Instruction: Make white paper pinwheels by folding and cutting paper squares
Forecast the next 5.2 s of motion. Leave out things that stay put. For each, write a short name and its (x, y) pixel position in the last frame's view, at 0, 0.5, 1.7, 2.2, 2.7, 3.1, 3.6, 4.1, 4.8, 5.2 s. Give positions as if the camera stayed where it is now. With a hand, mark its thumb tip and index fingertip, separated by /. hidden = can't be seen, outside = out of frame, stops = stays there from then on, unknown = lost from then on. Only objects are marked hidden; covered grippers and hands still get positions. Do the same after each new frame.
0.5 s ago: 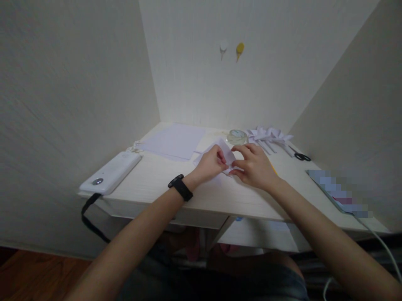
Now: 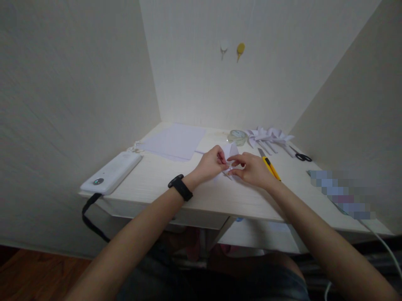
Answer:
left hand: (228, 168)/(224, 159) (225, 151)/(226, 139) (228, 158)/(230, 155) (229, 159)/(230, 154) (230, 159)/(230, 153) (230, 160)/(228, 152) (230, 162)/(226, 153) stops

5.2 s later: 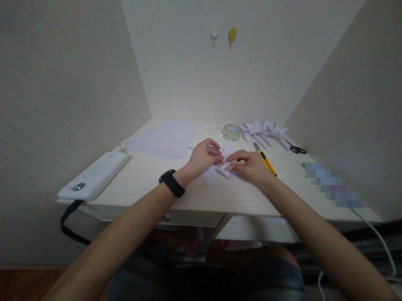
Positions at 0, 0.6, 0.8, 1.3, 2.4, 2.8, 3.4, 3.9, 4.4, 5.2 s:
right hand: (225, 167)/(226, 162) (225, 167)/(227, 162) (226, 167)/(227, 162) (226, 166)/(227, 161) (227, 166)/(228, 159) (228, 165)/(230, 159) (230, 160)/(231, 158) (229, 158)/(230, 155) (230, 161)/(232, 154) (231, 165)/(233, 156)

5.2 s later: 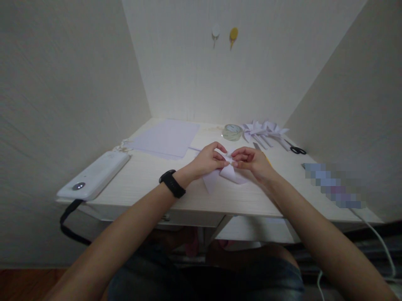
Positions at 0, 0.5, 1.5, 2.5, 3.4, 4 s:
white paper pinwheel: (230, 166) (230, 165) (230, 174) (230, 173) (233, 175) (226, 175)
left hand: (228, 165)/(226, 153) (229, 164)/(225, 153) (231, 172)/(225, 155) (223, 162)/(217, 160) (229, 160)/(230, 160) (223, 158)/(223, 164)
right hand: (232, 165)/(234, 156) (233, 164)/(235, 155) (230, 168)/(228, 161) (234, 178)/(238, 175) (240, 185)/(236, 181) (228, 184)/(229, 179)

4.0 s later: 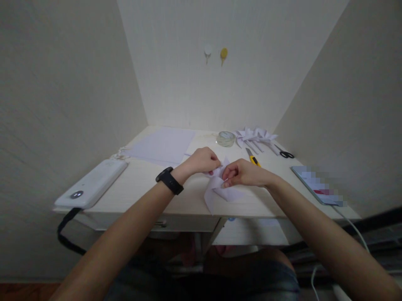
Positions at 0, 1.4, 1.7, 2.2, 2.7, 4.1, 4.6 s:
left hand: (218, 163)/(218, 169) (218, 169)/(223, 167) (218, 169)/(223, 168) (219, 169)/(223, 168) (218, 169)/(223, 168) (221, 170)/(225, 167) (222, 170)/(225, 165)
right hand: (223, 188)/(224, 183) (225, 179)/(225, 175) (226, 178)/(226, 173) (226, 178)/(227, 175) (226, 178)/(227, 175) (226, 177)/(228, 175) (224, 178)/(227, 171)

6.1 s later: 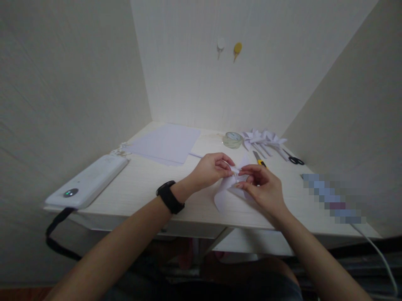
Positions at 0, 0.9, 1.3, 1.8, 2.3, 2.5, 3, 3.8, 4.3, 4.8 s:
white paper pinwheel: (234, 180) (235, 182) (235, 183) (232, 183) (230, 185) (234, 180) (240, 152) (228, 155) (220, 153) (220, 151)
yellow utility knife: (261, 163) (261, 163) (261, 163) (261, 163) (261, 163) (261, 163) (261, 163) (261, 163) (267, 168) (271, 165)
left hand: (232, 175)/(233, 167) (235, 182)/(235, 169) (235, 183)/(234, 170) (235, 183)/(234, 169) (234, 183)/(234, 169) (228, 165)/(228, 158) (239, 175)/(245, 161) (222, 154)/(224, 153) (218, 153)/(219, 155) (215, 151)/(217, 154)
right hand: (235, 182)/(241, 170) (236, 179)/(240, 173) (236, 180)/(242, 174) (235, 179)/(240, 173) (235, 181)/(240, 174) (239, 174)/(244, 170) (252, 157)/(257, 156) (241, 162)/(238, 162) (260, 167)/(269, 167) (272, 172)/(273, 173)

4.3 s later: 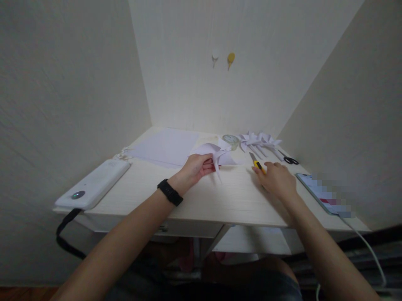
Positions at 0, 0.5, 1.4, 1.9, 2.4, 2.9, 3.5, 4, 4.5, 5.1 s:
white paper pinwheel: (217, 155) (217, 154) (217, 152) (215, 149) stops
yellow utility knife: (260, 168) (264, 165) (238, 172) (238, 168) (241, 166) (240, 165) (239, 166) (239, 165) (238, 165) (238, 168)
left hand: (215, 155)/(216, 157) (212, 153)/(214, 156) (210, 154)/(212, 154) (208, 152)/(210, 149) unknown
right hand: (255, 168)/(264, 168) (267, 172)/(268, 173) (246, 192)/(237, 180) (241, 188)/(234, 177) (242, 187)/(232, 179) (239, 186)/(230, 179) (240, 188)/(231, 178) (239, 186)/(231, 176) (238, 187)/(229, 179) (241, 188)/(236, 174)

